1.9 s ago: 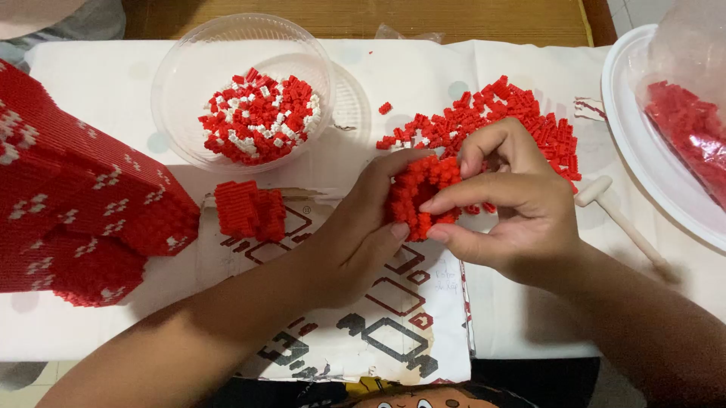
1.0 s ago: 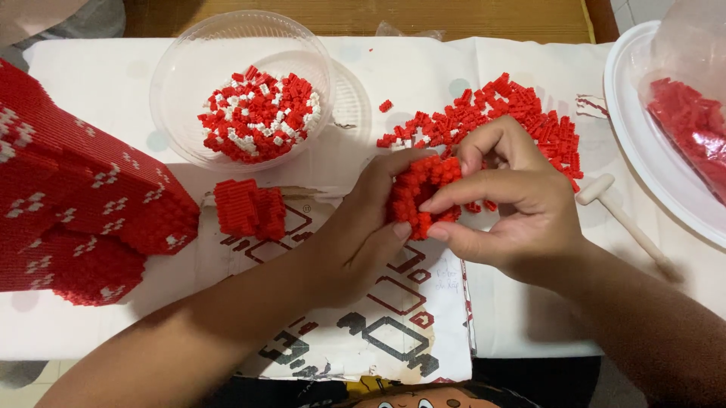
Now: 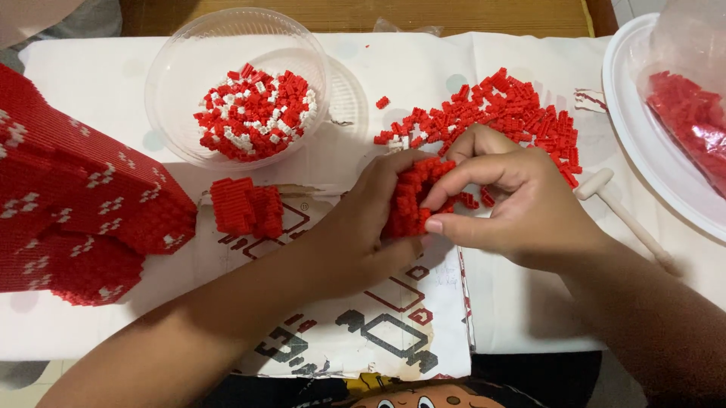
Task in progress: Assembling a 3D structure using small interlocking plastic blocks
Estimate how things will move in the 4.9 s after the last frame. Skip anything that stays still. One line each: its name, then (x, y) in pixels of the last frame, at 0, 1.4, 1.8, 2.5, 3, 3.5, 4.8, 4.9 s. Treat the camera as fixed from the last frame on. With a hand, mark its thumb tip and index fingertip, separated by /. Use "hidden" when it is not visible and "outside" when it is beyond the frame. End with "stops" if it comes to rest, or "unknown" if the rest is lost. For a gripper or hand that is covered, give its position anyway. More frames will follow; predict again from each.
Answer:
hollow red block assembly with a white brick: (421, 195) (424, 198) (404, 165) (399, 163) (407, 179) (432, 202) (427, 215) (427, 216)
small red brick: (425, 214) (430, 218) (539, 143) (473, 162) hidden hidden hidden hidden
left hand: (419, 240)/(424, 160) (428, 242)/(429, 170) (408, 195)/(411, 139) (387, 178)/(404, 146) (405, 195)/(414, 156) (413, 237)/(417, 147) (414, 226)/(428, 176) (415, 229)/(430, 177)
right hand: (426, 225)/(427, 203) (427, 231)/(432, 212) (537, 156)/(537, 146) (433, 221)/(426, 142) (428, 230)/(438, 166) (444, 260)/(456, 163) (424, 268)/(444, 186) (424, 269)/(444, 188)

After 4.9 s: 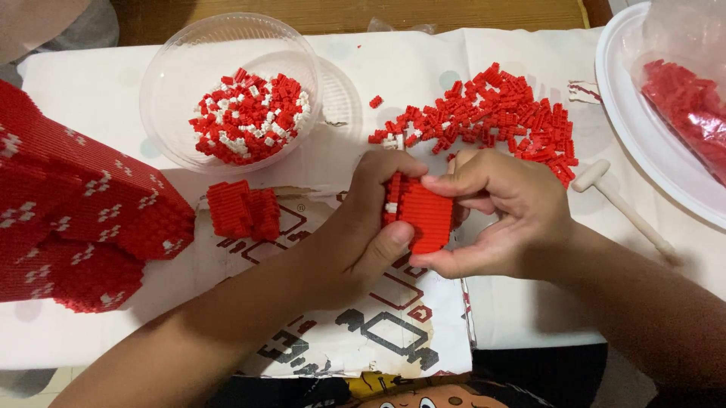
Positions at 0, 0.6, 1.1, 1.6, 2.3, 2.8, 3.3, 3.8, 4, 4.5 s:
hollow red block assembly with a white brick: (419, 213) (414, 187) (412, 198) (428, 163) (406, 167) (411, 181) (409, 185) (411, 183) (408, 176) (370, 147)
small red brick: hidden hidden hidden hidden (514, 123) (482, 164) (424, 202) hidden hidden hidden
left hand: (405, 225)/(419, 174) (388, 207)/(409, 126) (370, 205)/(408, 156) (389, 204)/(389, 97) (394, 195)/(402, 144) (425, 227)/(413, 152) (425, 227)/(410, 164) (426, 225)/(415, 161) (422, 216)/(404, 160) (395, 181)/(362, 120)
right hand: (418, 266)/(436, 185) (450, 249)/(427, 143) (425, 265)/(430, 152) (492, 205)/(437, 127) (516, 148)/(475, 103) (469, 178)/(498, 152) (418, 212)/(431, 192) (437, 201)/(421, 195) (446, 160)/(456, 145) (411, 228)/(412, 241)

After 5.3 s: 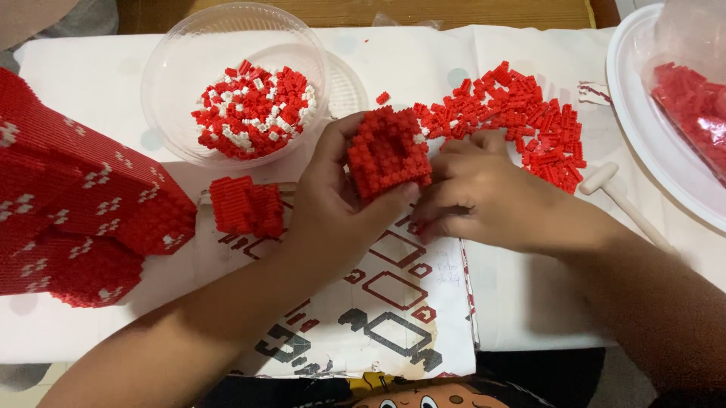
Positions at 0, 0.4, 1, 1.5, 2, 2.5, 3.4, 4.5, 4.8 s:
hollow red block assembly with a white brick: (388, 153) (397, 157) (417, 181) (418, 185) (417, 182) (420, 185) stops
small red brick: hidden (422, 225) hidden hidden hidden (426, 203) stops
left hand: (413, 186)/(383, 124) (422, 194)/(392, 123) (431, 217)/(425, 146) (432, 220)/(423, 151) (431, 219)/(421, 149) (433, 218)/(424, 151) (436, 220)/(428, 152) stops
right hand: (421, 232)/(419, 237) (427, 233)/(431, 228) (428, 201)/(430, 183) (427, 218)/(423, 199) (429, 209)/(424, 194) (425, 214)/(436, 208) (431, 208)/(428, 204) stops

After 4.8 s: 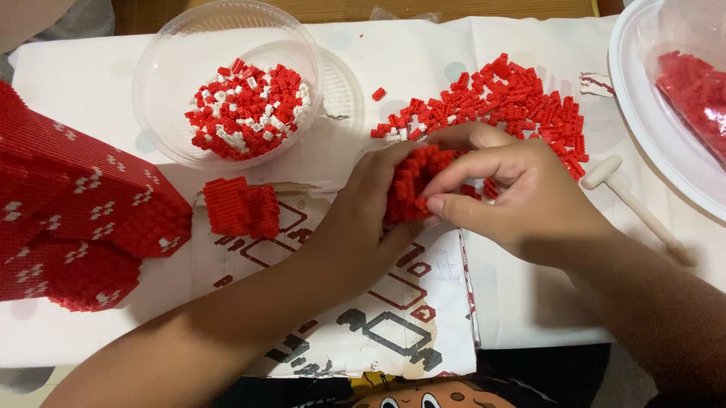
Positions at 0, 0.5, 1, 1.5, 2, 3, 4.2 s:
left hand: (434, 218)/(424, 149) (429, 214)/(416, 146) (416, 209)/(413, 141) (420, 210)/(415, 140) (418, 209)/(415, 141) (418, 211)/(413, 142) (418, 201)/(410, 143)
right hand: (430, 204)/(424, 199) (423, 199)/(416, 197) (420, 212)/(418, 188) (427, 204)/(426, 195) (423, 199)/(431, 207) (427, 196)/(433, 202) (420, 204)/(432, 214)

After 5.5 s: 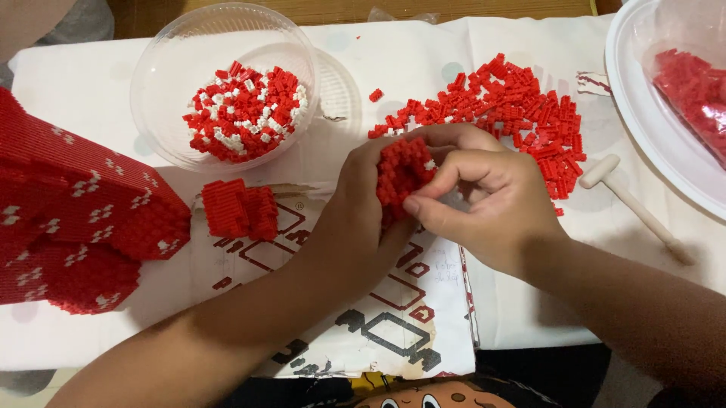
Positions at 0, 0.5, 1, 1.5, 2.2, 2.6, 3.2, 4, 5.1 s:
hollow red block assembly with a white brick: (405, 176) (400, 182) (405, 184) (410, 187) (406, 178) (400, 183) (401, 190) (413, 208) (390, 173)
left hand: (412, 205)/(399, 141) (421, 213)/(397, 141) (418, 214)/(404, 147) (421, 217)/(414, 147) (429, 217)/(410, 150) (406, 184)/(426, 157) (396, 194)/(430, 162) (400, 236)/(427, 167) (382, 217)/(376, 117)
right hand: (412, 203)/(427, 208) (414, 203)/(422, 204) (418, 208)/(420, 205) (416, 207)/(410, 192) (486, 153)/(496, 136) (487, 143)/(447, 146) (429, 238)/(440, 155) (460, 257)/(480, 192) (441, 206)/(422, 142)

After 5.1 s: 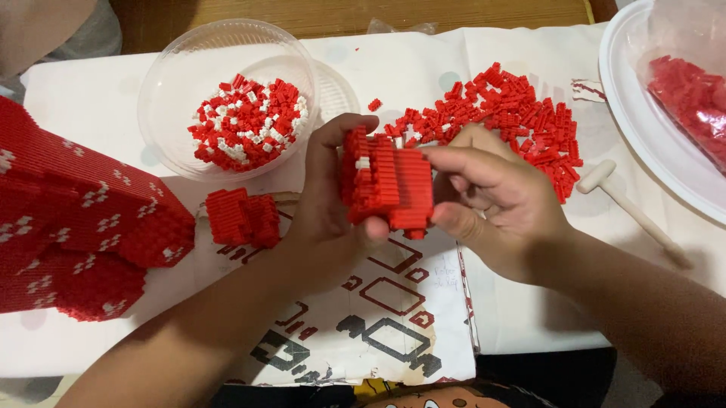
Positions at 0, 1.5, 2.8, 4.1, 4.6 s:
hollow red block assembly with a white brick: (387, 182) (423, 219) (416, 213) (405, 210) (394, 228)
left hand: (379, 226)/(373, 129) (408, 247)/(411, 184) (397, 242)/(396, 181) (353, 173)/(400, 160) (369, 178)/(418, 185)
right hand: (437, 215)/(418, 152) (442, 207)/(435, 191) (450, 272)/(435, 142) (463, 187)/(420, 139) (444, 238)/(422, 172)

